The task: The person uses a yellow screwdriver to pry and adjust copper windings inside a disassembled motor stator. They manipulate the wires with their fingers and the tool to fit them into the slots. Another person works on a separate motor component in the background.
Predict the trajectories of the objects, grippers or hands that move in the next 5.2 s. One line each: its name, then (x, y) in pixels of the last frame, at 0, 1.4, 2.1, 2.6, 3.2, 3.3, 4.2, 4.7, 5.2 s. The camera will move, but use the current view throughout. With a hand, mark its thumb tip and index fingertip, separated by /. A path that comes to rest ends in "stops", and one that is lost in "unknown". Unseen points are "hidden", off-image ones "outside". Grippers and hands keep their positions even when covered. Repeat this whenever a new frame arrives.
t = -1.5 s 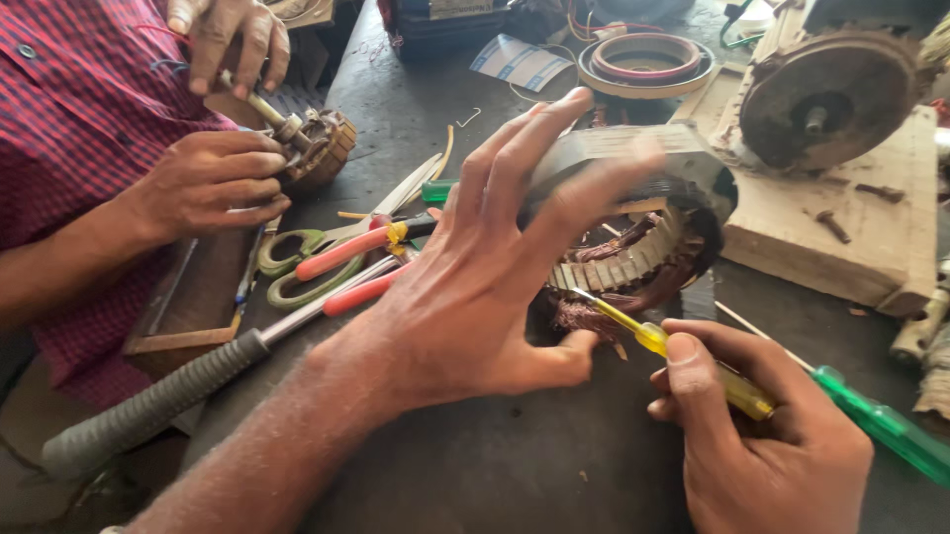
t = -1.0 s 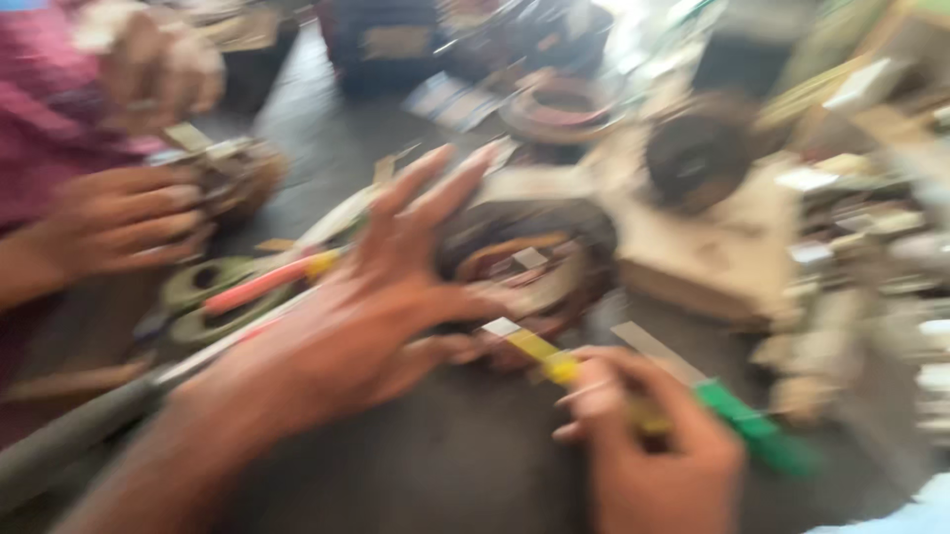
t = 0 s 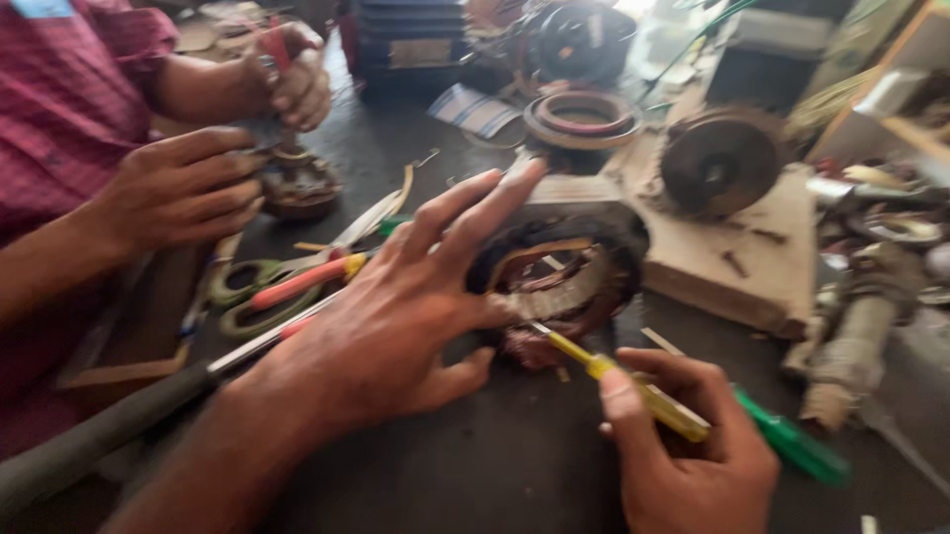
yellow screwdriver: (620, 381) (609, 375) (609, 388) (617, 381) (601, 382) (606, 376) (621, 382) (601, 382) (598, 382)
motor stator with copper windings: (558, 267) (573, 257) stops
left hand: (480, 373)/(519, 327) (521, 304)/(500, 296) (521, 333)/(549, 273) (531, 339)/(532, 320) (540, 281)/(540, 261) (516, 327)/(555, 281) (530, 283)/(525, 272) (508, 311)/(510, 284) (500, 300)/(504, 289)
right hand: (616, 371)/(631, 356) (604, 368)/(609, 349) (605, 377)/(606, 364) (608, 377)/(611, 356) (599, 379)/(602, 360) (603, 377)/(608, 355) (623, 381)/(630, 365) (598, 374)/(602, 357) (596, 367)/(596, 356)

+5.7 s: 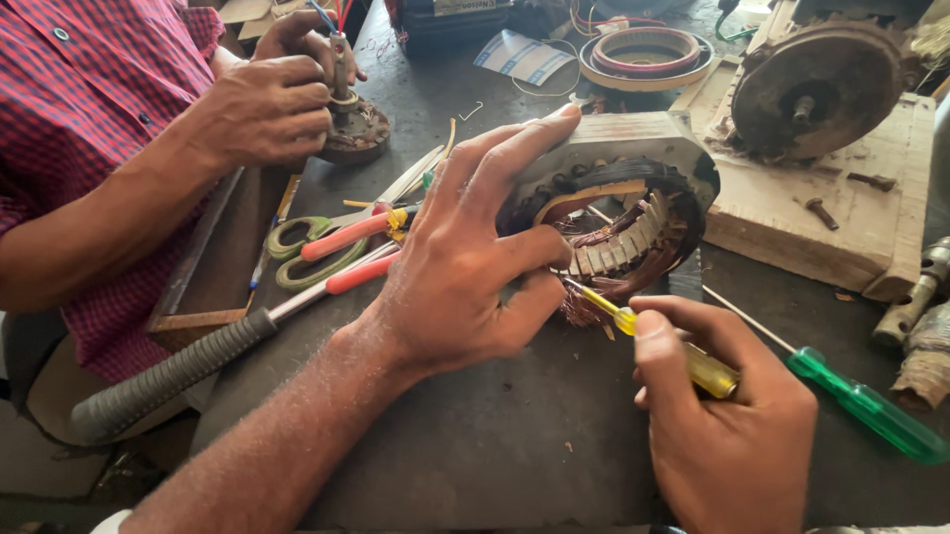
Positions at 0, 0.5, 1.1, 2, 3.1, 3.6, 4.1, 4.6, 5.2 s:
yellow screwdriver: (646, 331) (648, 335) (654, 333) (657, 317) (678, 308) (672, 323) (665, 328) (652, 329) (673, 324)
left hand: (546, 280)/(548, 261) (548, 275)/(554, 260) (547, 275)/(554, 261) (549, 288)/(552, 268) (532, 294)/(586, 252) (541, 286)/(555, 270) (549, 240)/(552, 220) (544, 302)/(574, 271) (549, 299)/(577, 278)
right hand: (650, 321)/(644, 308) (644, 329)/(638, 311) (650, 316)/(641, 308) (670, 301)/(641, 295) (697, 294)/(665, 282) (692, 310)/(669, 300) (675, 315)/(660, 307) (660, 315)/(645, 305) (686, 311)/(671, 303)

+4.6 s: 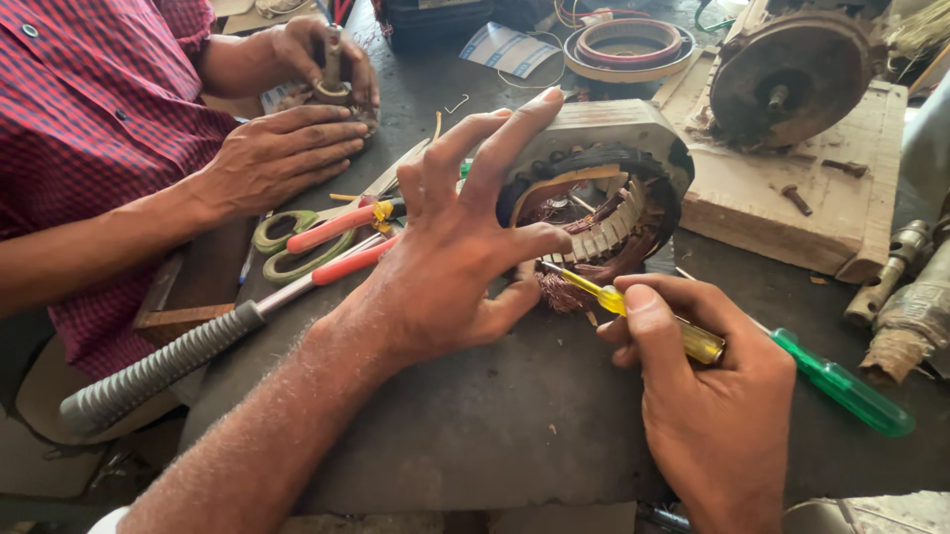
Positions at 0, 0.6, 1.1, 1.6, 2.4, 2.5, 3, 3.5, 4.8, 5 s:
yellow screwdriver: (629, 309) (650, 304) (681, 296) (669, 300) (629, 311) (628, 313) (623, 312) (642, 295) (654, 314) (648, 317)
left hand: (525, 285)/(554, 254) (531, 282)/(557, 261) (538, 264)/(533, 251) (552, 246)/(550, 235) (526, 270)/(541, 239) (526, 274)/(534, 241) (527, 280)/(544, 245) (528, 277)/(562, 242) (535, 252)/(542, 229) (534, 259)/(551, 242)
right hand: (637, 294)/(624, 287) (662, 290)/(648, 283) (704, 285)/(687, 277) (690, 288)/(672, 282) (631, 299)/(626, 291) (627, 299)/(623, 291) (620, 295)/(615, 291) (659, 288)/(637, 277) (678, 293)/(659, 295) (664, 299)/(647, 298)

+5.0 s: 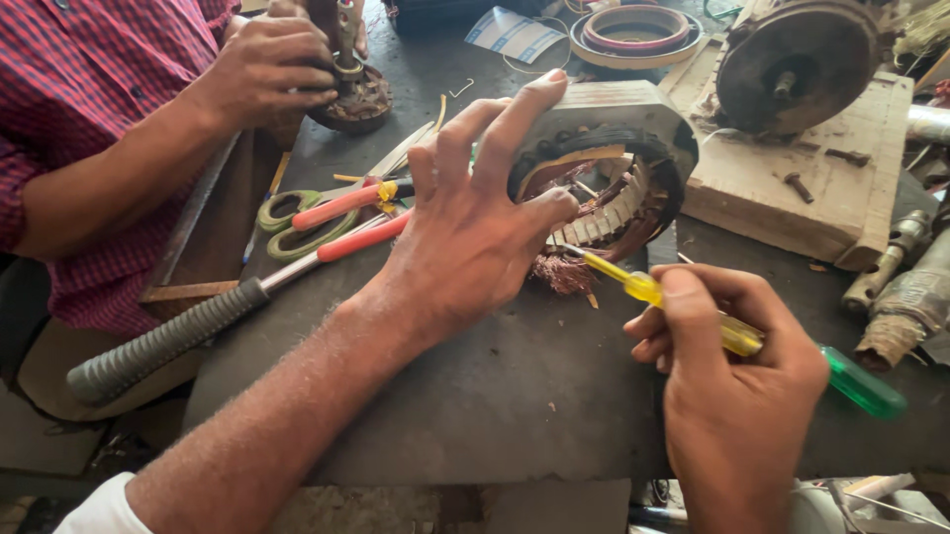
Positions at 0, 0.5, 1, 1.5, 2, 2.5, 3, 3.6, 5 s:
yellow screwdriver: (662, 295) (623, 261) (634, 296) (663, 304) (632, 298) (627, 290) (649, 283) (690, 293) (606, 306)
left hand: (549, 237)/(567, 220) (546, 202)/(561, 187) (550, 248)/(565, 214) (553, 305)/(591, 222) (546, 298)/(590, 221) (546, 297)/(586, 225) (536, 253)/(568, 220) (558, 208)/(539, 199) (556, 191)/(546, 160)
right hand: (679, 277)/(661, 278) (617, 264)/(624, 229) (631, 287)/(631, 279) (664, 289)/(659, 282) (632, 279)/(625, 277) (631, 272)/(615, 271) (661, 268)/(640, 262) (717, 279)/(696, 272) (591, 286)/(599, 258)

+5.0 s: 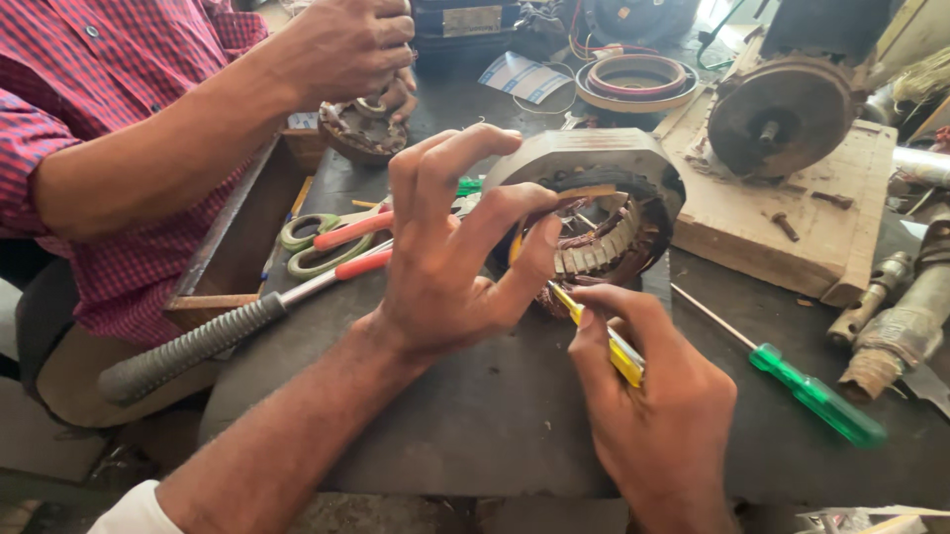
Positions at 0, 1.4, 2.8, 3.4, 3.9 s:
yellow screwdriver: (597, 334) (633, 309) (650, 298) (647, 300) (622, 328)
left hand: (549, 225)/(540, 197) (542, 276)/(530, 261) (528, 284)/(545, 266) (537, 278)/(542, 271) (542, 279)/(564, 255)
right hand: (582, 314)/(590, 288) (651, 301)/(632, 293) (664, 294)/(645, 279) (663, 291)/(645, 279) (629, 313)/(620, 305)

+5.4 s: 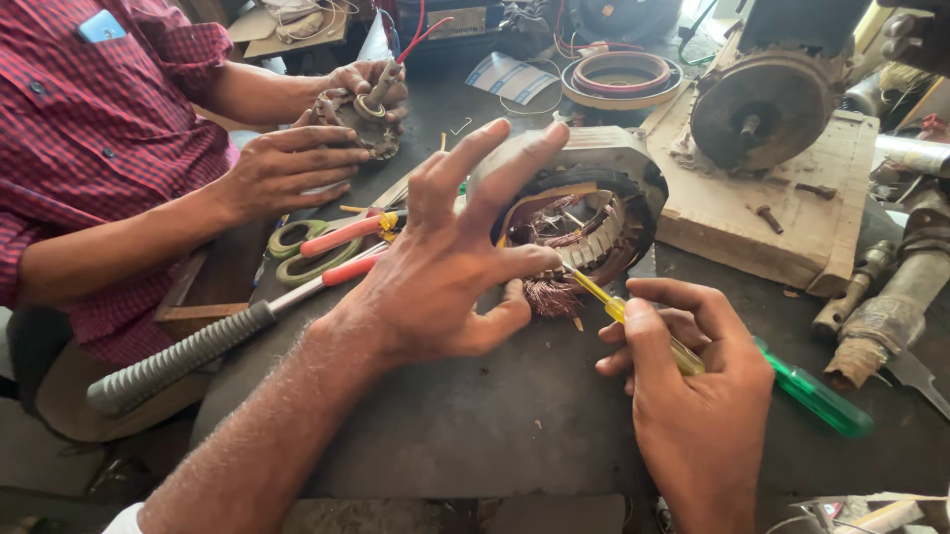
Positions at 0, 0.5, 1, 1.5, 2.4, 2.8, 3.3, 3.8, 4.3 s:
yellow screwdriver: (629, 316) (631, 316) (610, 330) (607, 323) (604, 323) (608, 324) (602, 291) (583, 262) (582, 244)
left hand: (516, 306)/(541, 275) (522, 333)/(553, 320) (515, 277)/(548, 242) (504, 247)/(518, 230) (509, 252)/(513, 245) (524, 254)/(524, 243) (522, 270)/(531, 250) (559, 253)/(520, 156) (586, 302)/(589, 247)
right hand: (637, 306)/(634, 289) (642, 309)/(638, 293) (607, 312)/(620, 293) (606, 298)/(617, 287) (611, 301)/(619, 284) (607, 304)/(621, 286) (637, 339)/(630, 284) (624, 347)/(653, 276) (602, 339)/(654, 272)

